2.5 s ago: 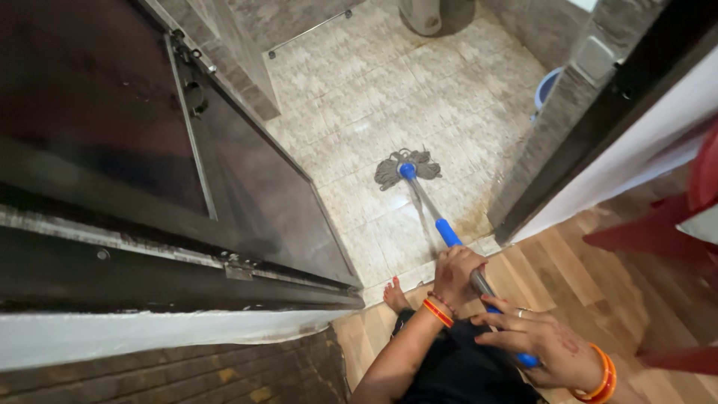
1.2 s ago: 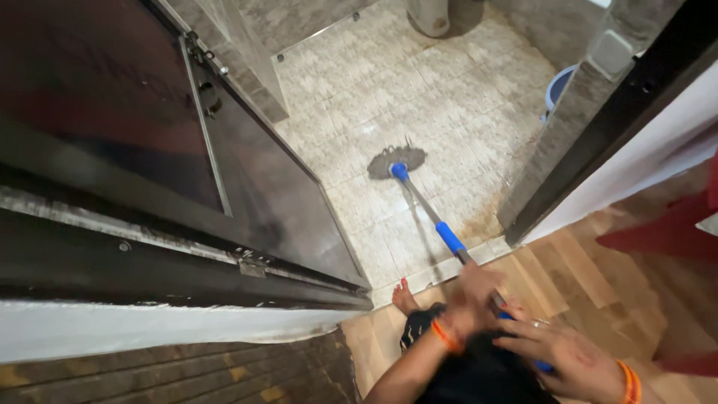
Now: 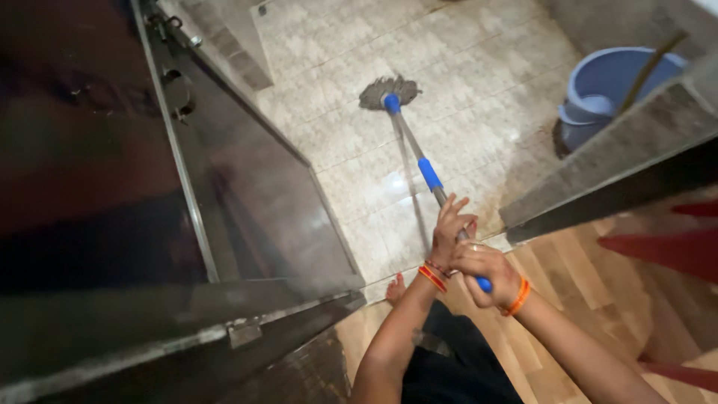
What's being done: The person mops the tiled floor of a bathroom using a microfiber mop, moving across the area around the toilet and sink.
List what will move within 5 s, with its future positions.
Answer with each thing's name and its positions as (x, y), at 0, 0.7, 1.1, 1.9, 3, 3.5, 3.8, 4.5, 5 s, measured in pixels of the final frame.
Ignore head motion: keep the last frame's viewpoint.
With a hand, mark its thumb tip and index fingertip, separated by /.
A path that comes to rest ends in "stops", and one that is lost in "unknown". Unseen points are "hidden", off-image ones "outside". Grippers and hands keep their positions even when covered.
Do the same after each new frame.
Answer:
grey mop with blue and steel handle: (429, 174) (560, 276) (520, 176) (531, 263) (487, 153) (528, 274) (548, 315) (448, 171) (486, 263)
left hand: (474, 224)/(474, 217) (626, 368)/(603, 359) (538, 241)/(541, 235) (559, 348)/(563, 335) (492, 215)/(502, 205) (569, 363)/(564, 347) outside/(601, 387) (464, 233)/(469, 225) (535, 351)/(530, 321)
right hand: (471, 275)/(451, 266) outside (527, 268)/(518, 256) outside/(535, 381) (483, 253)/(475, 239) outside outside (469, 278)/(447, 269) outside/(507, 397)

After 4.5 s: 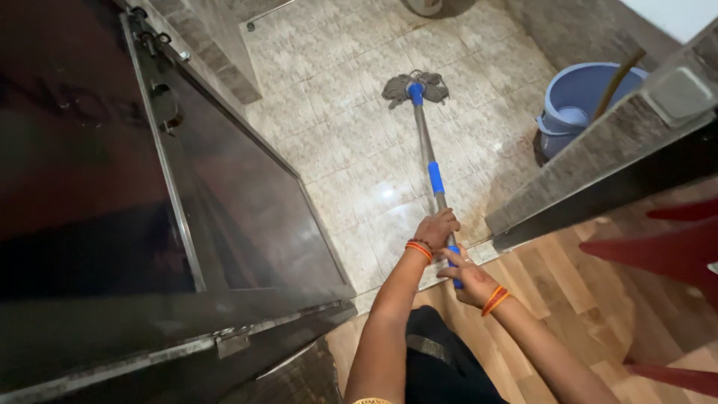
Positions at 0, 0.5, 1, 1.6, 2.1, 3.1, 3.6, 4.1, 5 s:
grey mop with blue and steel handle: (435, 177) (478, 270) (494, 297) (429, 165) (453, 260) (419, 192) (429, 231) (516, 351) (415, 188)
left hand: (453, 240)/(457, 231) (528, 357)/(522, 327) (556, 383)/(553, 368) (454, 228)/(455, 222) (500, 338)/(502, 325) (456, 252)/(455, 244) (462, 298)/(464, 290) outside (449, 248)/(452, 241)
right hand: (459, 285)/(438, 277) outside outside (453, 263)/(436, 248) (506, 390)/(486, 373) (460, 293)/(437, 284) (468, 348)/(451, 337) outside (458, 292)/(454, 272)

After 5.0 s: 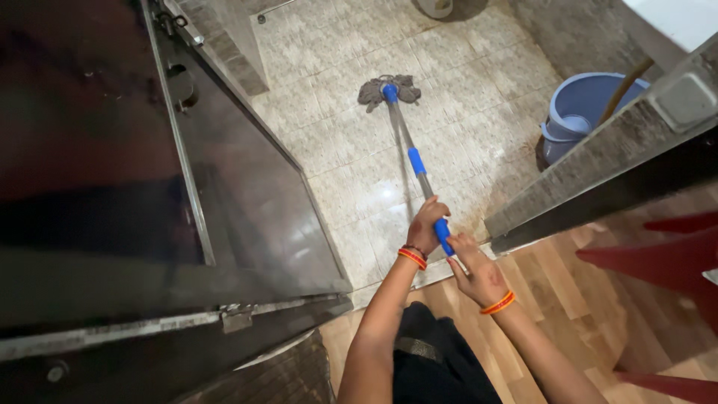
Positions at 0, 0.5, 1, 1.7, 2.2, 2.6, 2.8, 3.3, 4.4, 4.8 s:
grey mop with blue and steel handle: (416, 163) (456, 245) (454, 276) (425, 172) (488, 308) (471, 266) (446, 210) (429, 166) (441, 214) (428, 174)
left hand: (445, 224)/(448, 217) (507, 315)/(504, 306) (516, 351)/(508, 350) (451, 249)/(449, 238) outside/(558, 383) (535, 333)/(523, 342) (495, 277)/(487, 277) (460, 242)/(462, 236) (484, 287)/(473, 282) (454, 247)/(453, 239)
right hand: (451, 259)/(449, 240) (501, 355)/(504, 347) outside (439, 275)/(442, 263) outside (531, 396)/outside (481, 319)/(480, 326) (452, 269)/(454, 248) (461, 329)/(462, 318) (446, 278)/(446, 262)

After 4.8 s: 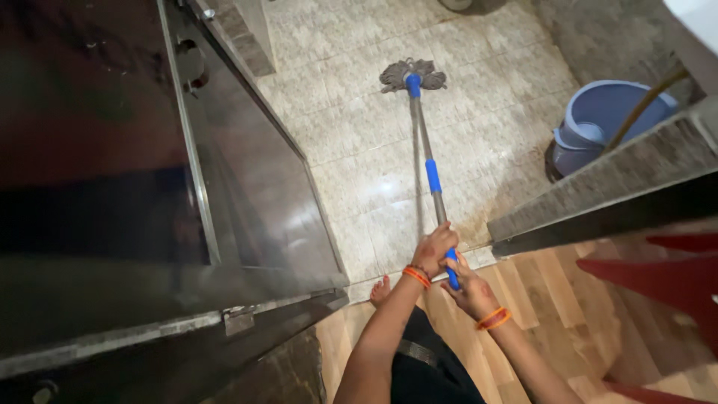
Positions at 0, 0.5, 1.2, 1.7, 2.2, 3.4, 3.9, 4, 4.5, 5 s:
grey mop with blue and steel handle: (433, 176) (503, 311) (460, 215) (432, 195) (477, 332) (443, 225) (535, 344) (543, 336) (500, 206) (508, 215)
left hand: (454, 254)/(454, 245) outside (490, 280)/(486, 274) (449, 263)/(453, 251) outside (479, 283)/(469, 265) outside/(558, 401) outside/(565, 401) (497, 278)/(502, 261) (497, 281)/(507, 272)
right hand: (444, 285)/(445, 269) outside (484, 324)/(478, 317) (448, 311)/(432, 299) outside (474, 342)/(460, 338) outside outside (476, 310)/(466, 299) (487, 334)/(480, 322)

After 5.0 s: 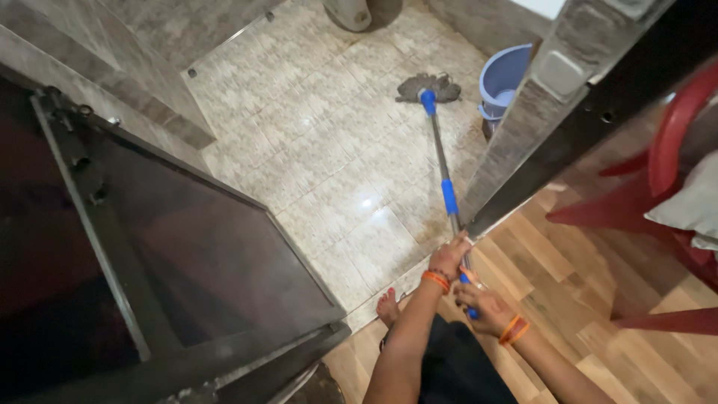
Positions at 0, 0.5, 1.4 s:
grey mop with blue and steel handle: (449, 198) (513, 257) (420, 138)
left hand: (463, 259)/(469, 248) (563, 342)/(553, 330) (437, 200)/(438, 198)
right hand: (467, 311)/(457, 303) (567, 396)/(546, 376) (431, 227)/(425, 220)

